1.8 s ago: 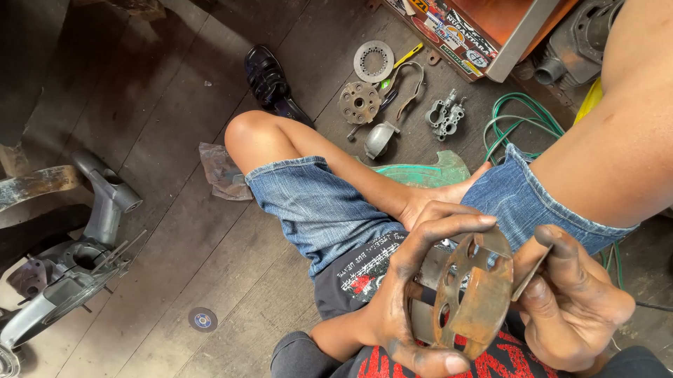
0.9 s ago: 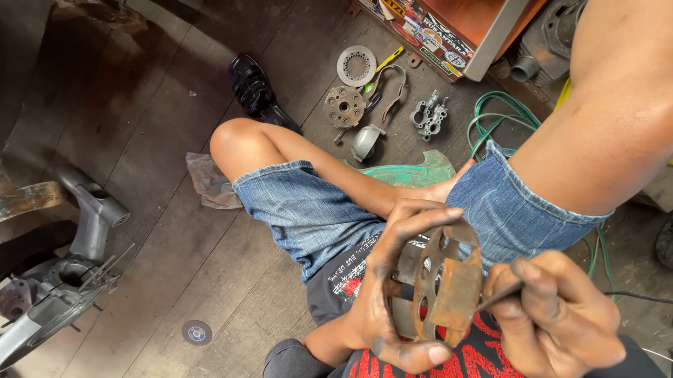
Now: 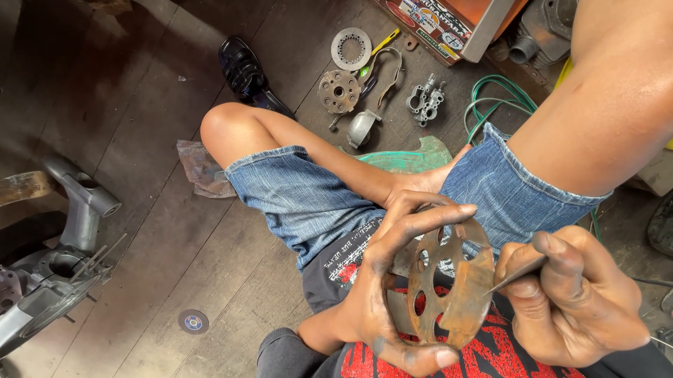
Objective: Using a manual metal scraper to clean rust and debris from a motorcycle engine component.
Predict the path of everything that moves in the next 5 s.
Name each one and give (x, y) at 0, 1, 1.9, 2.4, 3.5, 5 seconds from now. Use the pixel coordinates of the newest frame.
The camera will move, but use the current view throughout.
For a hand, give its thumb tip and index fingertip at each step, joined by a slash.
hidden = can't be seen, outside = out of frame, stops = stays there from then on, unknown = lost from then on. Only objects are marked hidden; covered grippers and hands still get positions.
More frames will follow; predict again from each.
rusty perforated clutch basket: (447, 281) (437, 262) (421, 227) (423, 232) (433, 254) (410, 257)
metal hand scraper: (519, 273) (492, 282) (488, 257) (519, 254) (536, 280) (486, 271)
left hand: (445, 358)/(470, 211) (480, 327)/(417, 187) (474, 280)/(375, 213) (471, 313)/(370, 197) (470, 320)/(384, 206) (397, 241)/(361, 242)
right hand: (510, 274)/(547, 238) (492, 287)/(513, 249) (495, 254)/(513, 226) (522, 255)/(543, 206) (536, 279)/(527, 224) (482, 285)/(514, 243)

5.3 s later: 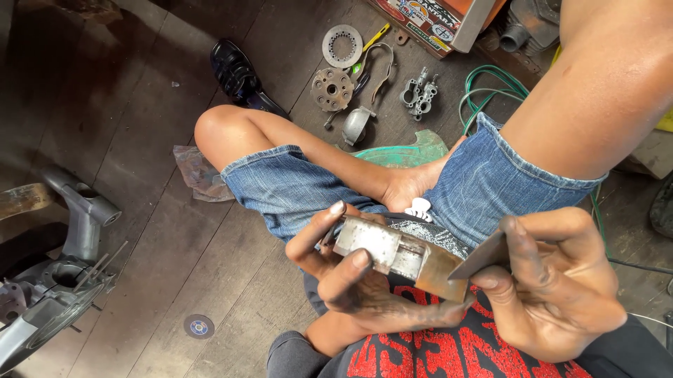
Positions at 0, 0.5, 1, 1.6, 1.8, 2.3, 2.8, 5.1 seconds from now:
rusty perforated clutch basket: (402, 257) (402, 239) (405, 240) (403, 235) (411, 240) (401, 239) (409, 259) hidden
metal hand scraper: (482, 257) (468, 228) (468, 235) (462, 241) (466, 215) (465, 235) (469, 231) (438, 271)
left hand: (459, 292)/(366, 261) (465, 288)/(363, 234) (467, 286)/(373, 236) (463, 281)/(364, 229) (471, 289)/(375, 232) (463, 282)/(355, 234) (468, 316)/(359, 243) unknown
right hand: (482, 266)/(502, 235) (477, 241)/(488, 209) (472, 245)/(486, 211) (474, 252)/(483, 211) (474, 229)/(489, 196) (476, 238)/(487, 205) (481, 239)/(492, 205) (466, 272)/(459, 247)

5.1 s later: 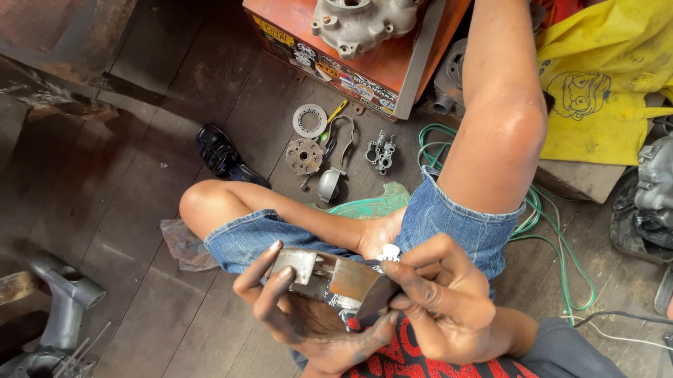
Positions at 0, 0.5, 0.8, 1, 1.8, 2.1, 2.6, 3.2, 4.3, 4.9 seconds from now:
rusty perforated clutch basket: hidden (346, 273) (352, 277) (353, 279) (353, 271) (340, 261) (340, 271) (356, 279) (373, 289) (376, 291)
metal hand scraper: (379, 295) (396, 253) (416, 260) (412, 264) (411, 257) (393, 246) (398, 258) (424, 278) (427, 291) (429, 292)
right hand: (406, 295)/(387, 271) (407, 260)/(401, 227) (424, 264)/(424, 231) (425, 268)/(424, 240) (424, 262)/(423, 236) (411, 256)/(405, 219) (406, 269)/(396, 230) (423, 284)/(419, 240) (428, 296)/(411, 251) (430, 300)/(411, 250)

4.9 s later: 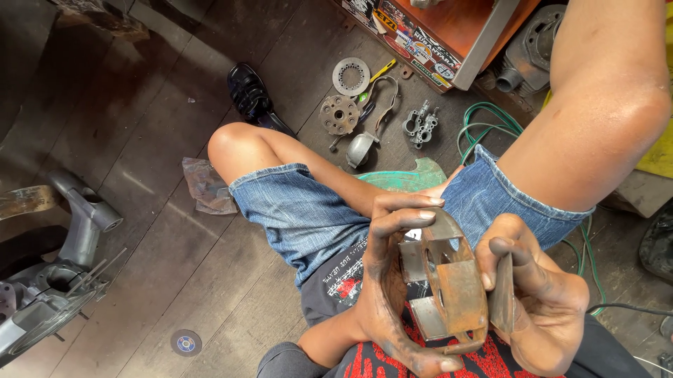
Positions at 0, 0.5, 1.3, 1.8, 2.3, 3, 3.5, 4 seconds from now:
rusty perforated clutch basket: (448, 281) (447, 281) (445, 256) (449, 236) (409, 204) (411, 229) (407, 224) (396, 227)
metal hand scraper: (503, 293) (502, 292) (505, 268) (513, 228) (479, 211) (485, 265) (482, 255) (455, 243)
left hand: (453, 358)/(430, 216) (450, 357)/(431, 214) (453, 328)/(424, 184) (449, 306)/(421, 165) (376, 202)/(432, 192) (353, 246)/(403, 217) (347, 217)/(403, 196) (345, 212)/(393, 175)
right hand: (496, 300)/(494, 244) (496, 298)/(493, 245) (494, 277)/(500, 218) (497, 246)/(516, 184) (438, 262)/(475, 147) (434, 292)/(488, 189) (479, 254)/(520, 202) (449, 256)/(448, 237)

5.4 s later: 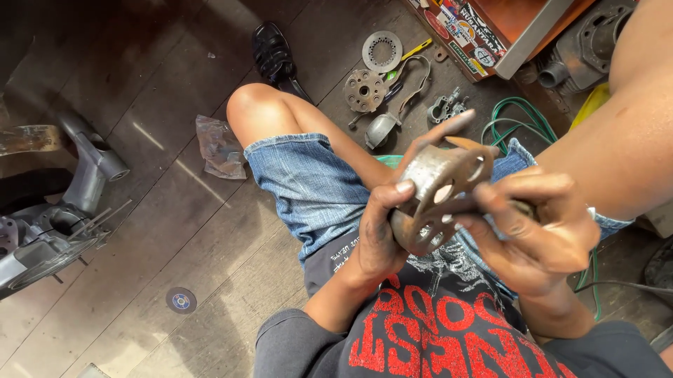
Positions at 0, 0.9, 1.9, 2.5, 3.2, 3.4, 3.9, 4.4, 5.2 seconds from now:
rusty perforated clutch basket: (440, 195) (444, 192) (431, 187) (427, 187) (426, 186) (424, 192) stops
metal hand scraper: (482, 205) (488, 213) (480, 209) (477, 216) (477, 213) (481, 194) (481, 196) (480, 198) (456, 184)
left hand: (405, 185)/(460, 113) (400, 173)/(439, 166) (386, 169)/(428, 167) (384, 171)/(427, 170) (380, 168)/(424, 165) (381, 170)/(425, 168) (386, 171)/(428, 171) (385, 168)/(427, 170) (388, 177)/(427, 166)
right hand: (453, 215)/(470, 196) (457, 199)/(463, 185) (434, 196)/(438, 183) (434, 203)/(436, 190) (433, 201)/(434, 187) (440, 192)/(441, 177) (441, 197)/(439, 186) (440, 193)/(438, 178) (455, 183)/(465, 169)

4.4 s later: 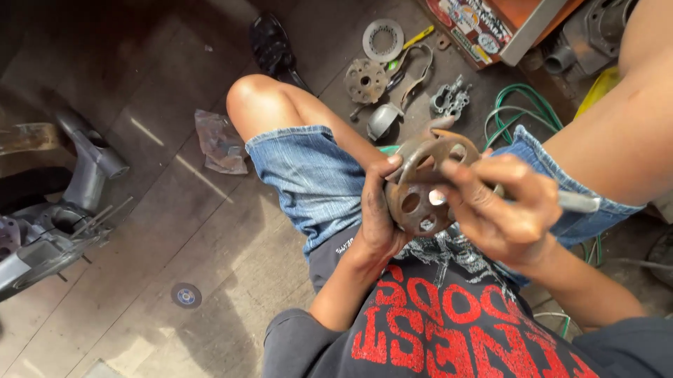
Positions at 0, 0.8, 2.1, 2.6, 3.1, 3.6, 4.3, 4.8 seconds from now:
rusty perforated clutch basket: (429, 183) (430, 186) (436, 181) (433, 180) (435, 174) (433, 180) (435, 169) (439, 163)
metal hand scraper: (486, 189) (461, 176) (477, 204) (475, 196) (481, 195) (473, 199) (485, 202) (486, 185)
left hand: (388, 160)/(430, 161) (391, 169)/(431, 157) (391, 161)/(434, 157) (389, 158)/(430, 152) (391, 155)/(435, 151) (387, 159)/(429, 156) (384, 153)/(429, 150) (390, 148)/(433, 145)
right hand: (445, 185)/(443, 170) (460, 175)/(471, 160) (444, 188)/(448, 176) (446, 182)/(446, 172) (445, 179)/(449, 166) (444, 185)/(446, 172) (444, 182)/(450, 165) (451, 171)/(459, 155)

